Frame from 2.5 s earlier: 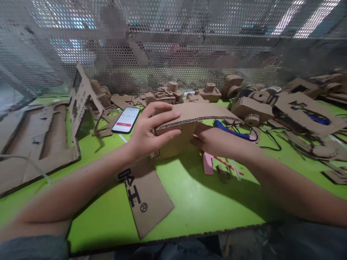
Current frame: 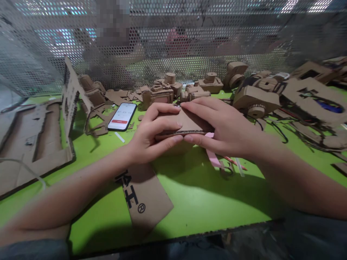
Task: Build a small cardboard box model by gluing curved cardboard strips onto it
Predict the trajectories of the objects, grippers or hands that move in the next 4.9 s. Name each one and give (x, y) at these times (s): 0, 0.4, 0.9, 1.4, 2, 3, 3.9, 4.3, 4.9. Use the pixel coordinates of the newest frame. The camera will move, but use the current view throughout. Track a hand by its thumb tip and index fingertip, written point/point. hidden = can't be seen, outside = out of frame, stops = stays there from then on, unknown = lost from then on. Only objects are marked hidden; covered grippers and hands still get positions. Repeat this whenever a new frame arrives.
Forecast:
left hand: (181, 142)/(182, 130) (180, 143)/(180, 122) (180, 146)/(184, 125) (180, 145)/(185, 125) (184, 148)/(182, 126) (179, 144)/(183, 125) (172, 144)/(181, 125) (181, 145)/(187, 118) (180, 140)/(186, 114)
right hand: (182, 138)/(176, 110) (181, 140)/(173, 113) (178, 145)/(173, 112) (179, 144)/(172, 114) (187, 145)/(185, 125) (178, 144)/(179, 122) (183, 144)/(178, 118) (182, 150)/(175, 105) (183, 144)/(176, 112)

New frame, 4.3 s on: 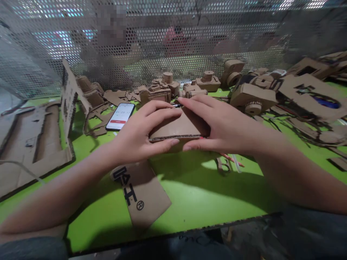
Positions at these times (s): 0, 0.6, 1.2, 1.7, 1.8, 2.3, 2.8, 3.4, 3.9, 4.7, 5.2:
cardboard box model with curved strip: (179, 129) (179, 128) (176, 128) (178, 122) (178, 119) (180, 139) (189, 168) (195, 172) (197, 177) (191, 175) (179, 146)
left hand: (177, 143)/(183, 116) (176, 138)/(181, 112) (176, 137)/(180, 112) (176, 137)/(178, 103) (177, 137)/(174, 97) (159, 100)/(168, 108) (166, 118)/(178, 133) (170, 121)/(179, 136) unknown
right hand: (178, 148)/(172, 104) (179, 142)/(173, 110) (179, 133)/(172, 110) (179, 134)/(174, 98) (177, 131)/(174, 93) (193, 110)/(196, 114) (174, 122)/(173, 120) (173, 125)/(169, 124) (180, 133)/(166, 125) (178, 132)/(163, 126) (200, 101)/(188, 105)

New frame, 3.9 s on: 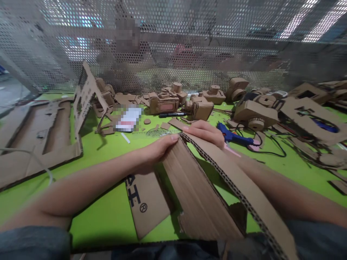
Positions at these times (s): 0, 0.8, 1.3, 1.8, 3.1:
cardboard box model with curved strip: (203, 184) (197, 181) (189, 152) (195, 146) (197, 154)
right hand: (189, 140)/(175, 131) (187, 139)/(174, 131) (214, 114)/(199, 115) (197, 158)/(192, 152) (185, 114)/(187, 120)

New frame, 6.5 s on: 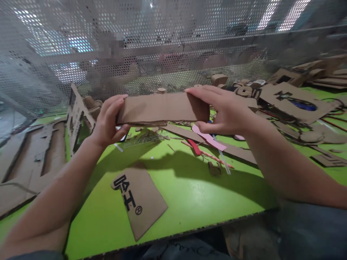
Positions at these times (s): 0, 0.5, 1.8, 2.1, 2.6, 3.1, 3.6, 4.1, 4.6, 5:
cardboard box model with curved strip: (162, 110) (164, 121) (168, 129) (168, 130) (165, 129) (161, 123) (162, 125) (163, 129) stops
pink pencil: (210, 155) (210, 155) (210, 155) (210, 155) (210, 155) (203, 152) (240, 149) (226, 161) (223, 154) (224, 150)
left hand: (132, 128)/(125, 101) (169, 136)/(172, 119) (172, 138)/(174, 112) (173, 140)/(173, 115) (168, 138)/(167, 116) (162, 131)/(162, 111) (164, 133)/(163, 113) (169, 138)/(167, 117) stops
right hand: (195, 120)/(180, 94) (186, 133)/(174, 119) (180, 138)/(172, 116) (179, 139)/(172, 117) (185, 136)/(180, 119) (203, 155)/(212, 155) (206, 140)/(197, 142) (183, 140)/(179, 144) (182, 140)/(179, 146) (182, 142)/(180, 147)

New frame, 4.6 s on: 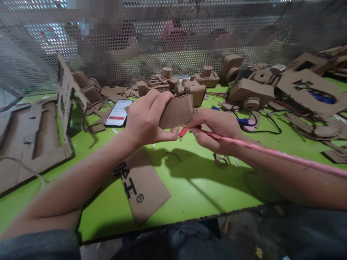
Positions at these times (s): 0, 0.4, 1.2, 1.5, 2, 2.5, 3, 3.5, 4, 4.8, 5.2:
cardboard box model with curved strip: (169, 113) (169, 114) (167, 117) (166, 117) (166, 117) (165, 117) (164, 117) (163, 117) (161, 117) (152, 118) (151, 118)
pink pencil: (252, 147) (252, 141) (256, 155) (251, 155) (249, 153) (248, 151) (247, 152) (245, 152) (262, 133) (183, 110) (185, 113)
red-handled scissors: (183, 132) (183, 132) (183, 132) (183, 132) (183, 132) (183, 132) (183, 132) (183, 132) (183, 132) (183, 132) (206, 123)
left hand: (175, 125)/(173, 98) (175, 125)/(173, 99) (176, 132)/(177, 114) (175, 132)/(177, 114) (175, 133)/(177, 115) (173, 135)/(177, 118) (173, 135)/(177, 118) (174, 137)/(177, 118) (176, 138)/(174, 121) (164, 134)/(163, 130) (167, 135)/(162, 136)
right hand: (192, 128)/(189, 134) (192, 130)/(188, 136) (193, 136)/(189, 139) (192, 135)/(186, 138) (192, 132)/(186, 136) (192, 131)/(185, 133) (191, 131)/(184, 133) (191, 129)/(184, 129) (199, 112)/(194, 110) (183, 130)/(181, 130) (202, 124)/(198, 121)

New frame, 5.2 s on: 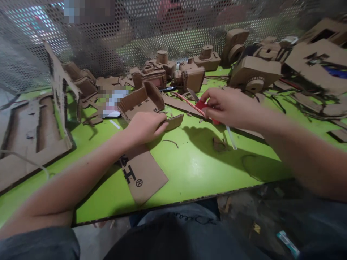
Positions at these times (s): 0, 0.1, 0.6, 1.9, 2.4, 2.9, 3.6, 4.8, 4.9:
red-handled scissors: (201, 105) (195, 112) (190, 122) (184, 114) (181, 114) (183, 120) (185, 127) (189, 123) (188, 122)
left hand: (164, 123)/(160, 125) (170, 121)/(165, 123) (178, 119)/(170, 125) (177, 118)/(169, 126) (176, 119)/(168, 125) (175, 119)/(169, 125) (177, 120)/(168, 124) (177, 121)/(170, 126) (177, 121)/(170, 126)
right hand: (200, 110)/(195, 107) (198, 120)/(189, 110) (195, 127)/(192, 129) (202, 124)/(197, 129) (205, 120)/(199, 125) unknown

